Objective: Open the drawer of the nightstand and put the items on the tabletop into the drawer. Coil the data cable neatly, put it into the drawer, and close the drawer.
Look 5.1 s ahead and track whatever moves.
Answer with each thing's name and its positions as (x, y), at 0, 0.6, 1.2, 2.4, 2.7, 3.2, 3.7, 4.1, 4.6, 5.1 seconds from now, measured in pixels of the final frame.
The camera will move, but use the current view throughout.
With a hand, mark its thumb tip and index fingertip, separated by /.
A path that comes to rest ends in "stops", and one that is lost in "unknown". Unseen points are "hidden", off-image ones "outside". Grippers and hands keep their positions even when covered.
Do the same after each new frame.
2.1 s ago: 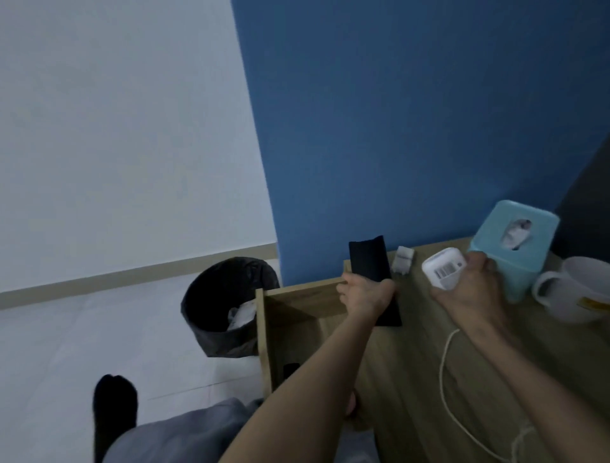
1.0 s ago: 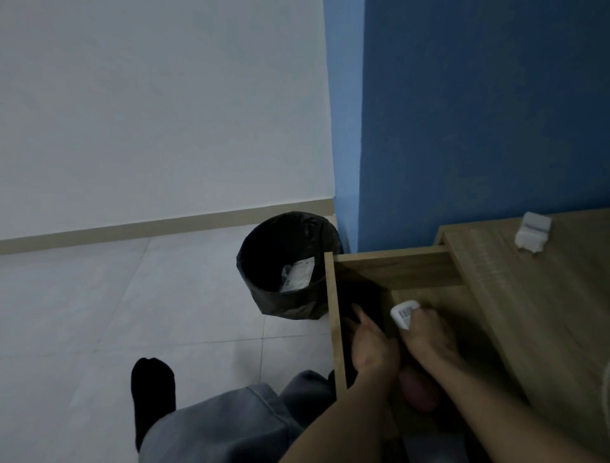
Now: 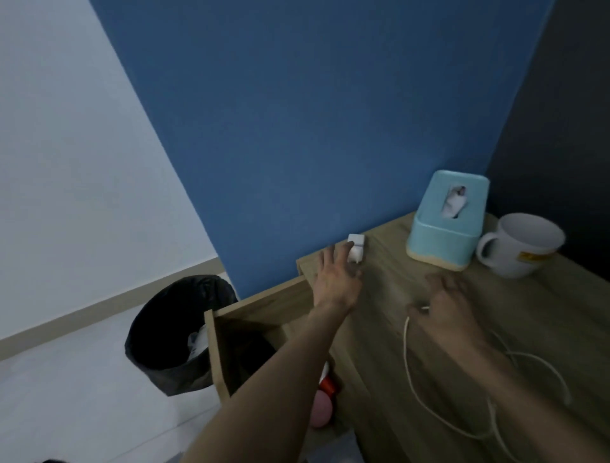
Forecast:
small white charger plug: (356, 247) (358, 246) (358, 305) (294, 324) (292, 330) (289, 332) (289, 332) hidden hidden hidden
white data cable: (481, 396) (481, 396) (481, 396) (481, 396) (481, 396) (481, 396) (475, 367) (594, 301) hidden hidden
left hand: (363, 265)/(352, 241) (376, 267)/(370, 247) (366, 328)/(370, 303) (278, 355)/(274, 341) (275, 362)/(272, 342) (363, 341)/(366, 325) (422, 322)/(426, 329) (420, 174)/(441, 192) unknown
right hand: (409, 306)/(431, 279) (419, 322)/(440, 295) (403, 312)/(400, 287) (296, 323)/(304, 322) (291, 328)/(298, 330) (395, 302)/(386, 286) (450, 301)/(437, 286) (552, 92)/(545, 136) unknown

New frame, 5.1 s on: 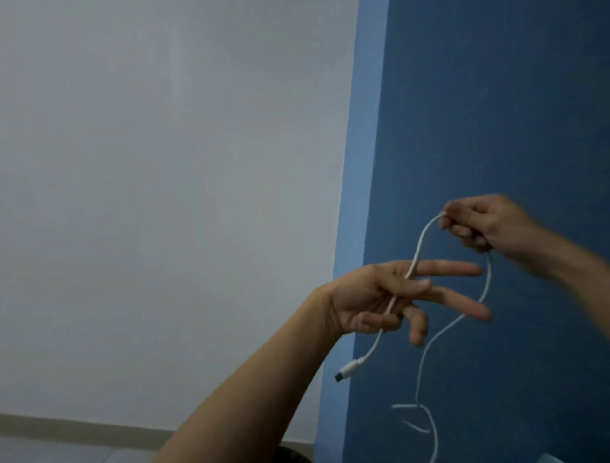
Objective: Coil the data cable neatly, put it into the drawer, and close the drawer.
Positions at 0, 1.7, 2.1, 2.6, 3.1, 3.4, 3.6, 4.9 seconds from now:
white data cable: (457, 291) (390, 266) (398, 262) (408, 245) (433, 253) (379, 258) (364, 276) (396, 263)
left hand: (440, 288)/(480, 273) (425, 309)/(486, 267) (420, 276)/(443, 257) (440, 283)/(499, 233) (423, 306)/(509, 249) (380, 270)/(446, 215) (346, 278)/(419, 237) (421, 233)/(466, 284)
right hand: (454, 205)/(440, 230) (392, 198)/(378, 206) (396, 186)/(383, 202) (434, 160)/(415, 169) (478, 168)/(537, 149) (374, 285)/(358, 303) (371, 317)/(358, 329) (406, 214)/(398, 227)

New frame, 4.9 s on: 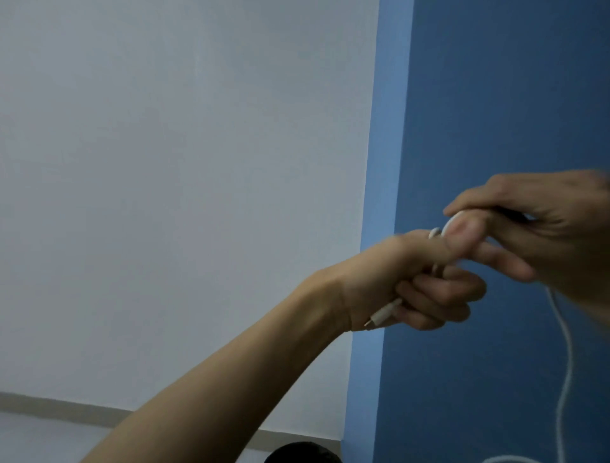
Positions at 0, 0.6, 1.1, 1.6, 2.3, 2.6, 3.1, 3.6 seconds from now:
white data cable: (441, 253) (440, 245) (462, 259) (418, 234) (428, 257) (435, 264) (447, 275) (401, 232)
left hand: (468, 221)/(525, 275) (451, 204)/(486, 240) (486, 283)/(547, 246) (434, 274)/(494, 215) (449, 253)/(472, 290) (459, 274)/(506, 299) (462, 312)/(520, 307) (421, 249)/(459, 206)
right hand: (452, 201)/(441, 216) (459, 187)/(444, 203) (470, 185)/(462, 210) (409, 263)/(409, 298) (449, 270)/(450, 279) (458, 209)/(446, 221) (451, 204)/(445, 235) (391, 317)/(378, 339)

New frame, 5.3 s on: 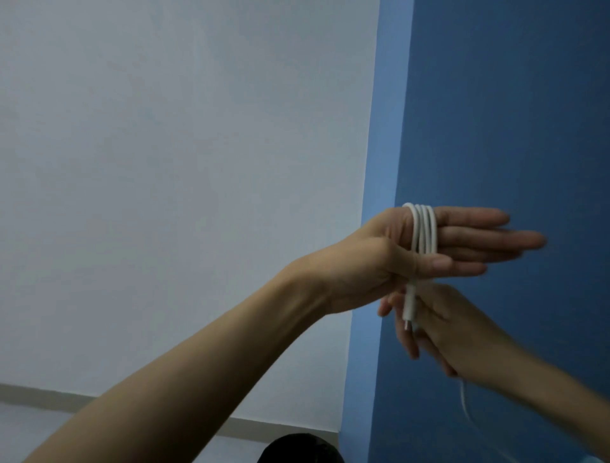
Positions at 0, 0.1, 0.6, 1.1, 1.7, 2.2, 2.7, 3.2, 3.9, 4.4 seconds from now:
white data cable: (423, 241) (407, 242) (411, 249) (436, 260) (389, 233) (417, 286) (435, 265) (418, 255) (420, 257) (426, 268)
left hand: (441, 273)/(489, 230) (422, 267)/(469, 230) (438, 263)/(468, 274) (456, 289)/(506, 254) (411, 254)/(445, 212) (432, 295)/(460, 318) (458, 274)/(494, 264) (436, 290)/(455, 261) (418, 189)/(436, 268) (411, 196)/(428, 264)
right hand: (389, 286)/(386, 322) (384, 308)/(379, 335) (433, 246)/(431, 263) (437, 223)/(446, 261) (388, 317)/(379, 331) (434, 251)/(406, 270) (439, 213)/(425, 228) (458, 257)/(429, 283) (438, 229)/(421, 278) (429, 267)/(432, 279)

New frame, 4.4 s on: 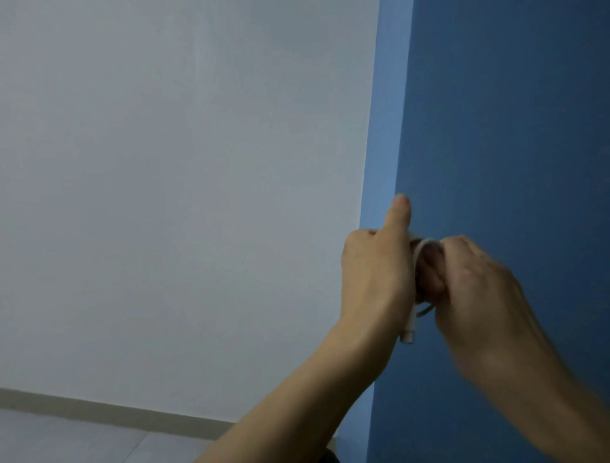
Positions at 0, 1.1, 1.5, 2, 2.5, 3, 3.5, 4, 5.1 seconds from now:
white data cable: (425, 273) (430, 267) (430, 264) (410, 284) (410, 287) (418, 273) (416, 288) (405, 273) (393, 281)
left hand: (411, 204)/(427, 269) (394, 229)/(403, 269) (413, 278)/(409, 260) (379, 270)/(387, 263) (396, 292)/(413, 295) (406, 261)/(396, 279) (412, 258)/(392, 282) (400, 250)/(385, 271) (380, 256)/(360, 285)
right hand: (429, 272)/(431, 284) (448, 225)/(448, 285) (452, 231)/(441, 284) (421, 253)/(430, 299) (422, 250)/(419, 291) (426, 238)/(442, 278) (431, 265)/(443, 299) (478, 289)/(438, 296) (454, 273)/(443, 270)

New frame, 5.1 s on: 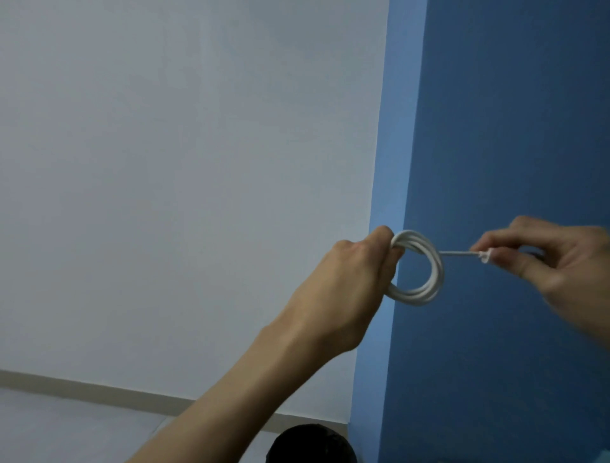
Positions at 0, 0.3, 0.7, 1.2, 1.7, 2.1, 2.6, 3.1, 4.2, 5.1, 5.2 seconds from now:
white data cable: (414, 267) (407, 264) (416, 270) (420, 265) (418, 277) (428, 272) (446, 266) (425, 259) (452, 257) (419, 264) (418, 265)
left hand: (400, 242)/(378, 272) (389, 241)/(371, 270) (381, 269)/(388, 276) (383, 268)/(388, 269) (399, 260)/(387, 283) (393, 260)/(390, 273) (366, 234)/(367, 235) (408, 293)/(425, 301) (391, 281)/(426, 276) (415, 268)/(418, 279) (414, 268)/(408, 284)
right hand: (481, 258)/(467, 255) (525, 337)/(454, 303) (425, 247)/(434, 259) (404, 273)/(399, 276) (473, 293)/(429, 277) (454, 265)/(414, 269) (454, 248)/(476, 290) (441, 238)/(463, 281) (463, 233)/(481, 285) (444, 241)/(443, 288) (434, 241)/(438, 289)

